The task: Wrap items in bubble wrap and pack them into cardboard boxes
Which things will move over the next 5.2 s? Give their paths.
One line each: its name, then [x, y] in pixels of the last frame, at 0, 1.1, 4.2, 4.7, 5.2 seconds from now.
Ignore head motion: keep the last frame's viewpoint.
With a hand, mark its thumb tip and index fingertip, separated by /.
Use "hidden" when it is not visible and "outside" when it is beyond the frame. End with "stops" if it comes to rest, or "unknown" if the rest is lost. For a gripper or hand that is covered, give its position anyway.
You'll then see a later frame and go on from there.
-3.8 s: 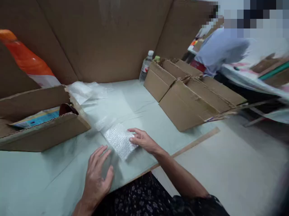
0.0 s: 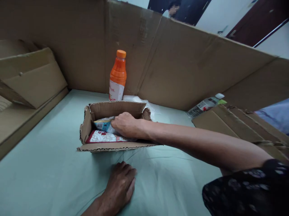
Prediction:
cardboard box with red snack packets: [212, 122] [212, 122] [212, 122] [212, 129] [135, 157]
left hand: [131, 178]/[137, 176] [110, 153]/[96, 134] unknown
right hand: [117, 126]/[115, 127] [145, 146]/[144, 132] [200, 145]/[195, 139] [238, 138]/[233, 135] [261, 187]/[241, 174]

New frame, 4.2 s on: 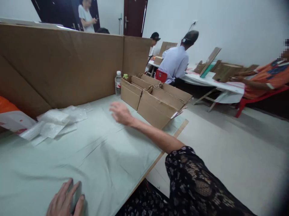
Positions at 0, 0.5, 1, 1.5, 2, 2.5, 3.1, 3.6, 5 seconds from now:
cardboard box with red snack packets: [131, 94] [127, 97] [73, 160] [82, 135] [93, 119] [87, 119] stops
bubble wrap sheet: hidden hidden hidden hidden hidden [49, 122] [54, 179] [17, 201] [45, 200]
right hand: [112, 115]/[108, 113] [129, 96]/[129, 95] [118, 121]/[116, 120] [110, 127]/[107, 133] [116, 120]/[112, 120] [116, 122]/[114, 120] [113, 123]/[112, 121] [98, 169]/[93, 163] outside

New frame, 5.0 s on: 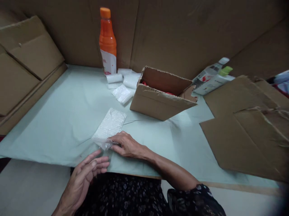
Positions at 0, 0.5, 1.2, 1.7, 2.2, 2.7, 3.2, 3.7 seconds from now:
cardboard box with red snack packets: [163, 96] [163, 96] [163, 96] [163, 96] [163, 96] [163, 96] [164, 95] [168, 92]
bubble wrap sheet: [108, 129] [110, 129] [110, 136] [110, 141] [107, 143] [142, 131] [167, 98] [158, 102]
left hand: [96, 158]/[100, 152] [99, 137]/[92, 126] [103, 144]/[105, 135] [100, 148]/[105, 139] [103, 143]/[103, 130] [134, 122]/[140, 109] [150, 106]/[157, 105] [151, 102]/[157, 101]
right hand: [112, 147]/[105, 145] [122, 132]/[119, 127] [118, 143]/[115, 138] [115, 147]/[111, 144] [111, 146]/[111, 141] [152, 134]/[150, 135] [179, 99]/[176, 100] [167, 103]/[157, 106]

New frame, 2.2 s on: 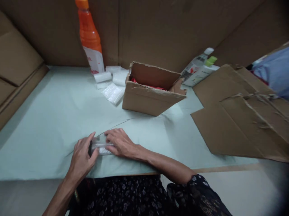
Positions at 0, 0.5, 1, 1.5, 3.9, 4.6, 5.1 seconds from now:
cardboard box with red snack packets: [153, 91] [153, 91] [154, 91] [157, 88] [34, 65] [51, 72] [51, 72]
bubble wrap sheet: [102, 146] [136, 131] [158, 94] [149, 99] hidden hidden hidden
bubble wrap sheet: [113, 94] [113, 94] [113, 94] [113, 94] [113, 94] [113, 94] [151, 103]
left hand: [97, 147]/[96, 133] [126, 122]/[130, 108] [141, 104]/[147, 102] [141, 100]/[147, 98] [54, 88]/[14, 78] [83, 113]/[76, 103] [99, 123]/[98, 119]
right hand: [106, 149]/[105, 143] [146, 132]/[144, 133] [169, 93]/[167, 95] [158, 99]/[149, 102] [96, 120]/[90, 116] [105, 112]/[102, 106] [158, 101]/[154, 99]

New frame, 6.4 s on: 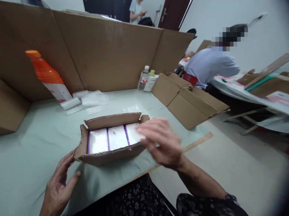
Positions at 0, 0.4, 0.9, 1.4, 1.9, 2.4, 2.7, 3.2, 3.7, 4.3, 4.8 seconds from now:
cardboard box with white and purple packs: [112, 141] [104, 142] [84, 117] [90, 117] stops
bubble wrap sheet: [131, 110] [131, 110] [131, 110] [134, 122] [113, 151] [114, 152] [115, 154] [111, 159] [107, 176] [101, 157] [102, 154]
right hand: [139, 140]/[132, 136] [141, 149]/[136, 140] [127, 124]/[123, 116] [141, 121]/[137, 121] [136, 146]/[135, 146] [111, 163]/[106, 157] [136, 143]/[133, 139] [127, 152]/[124, 144] [121, 189]/[115, 179] [113, 157]/[113, 143] [116, 157]/[114, 156]

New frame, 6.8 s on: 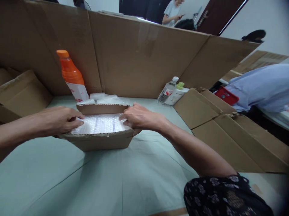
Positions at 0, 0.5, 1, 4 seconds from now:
right hand: [129, 119]/[129, 124] [129, 116]/[124, 121] [128, 139]/[128, 128] [238, 143]/[250, 144]

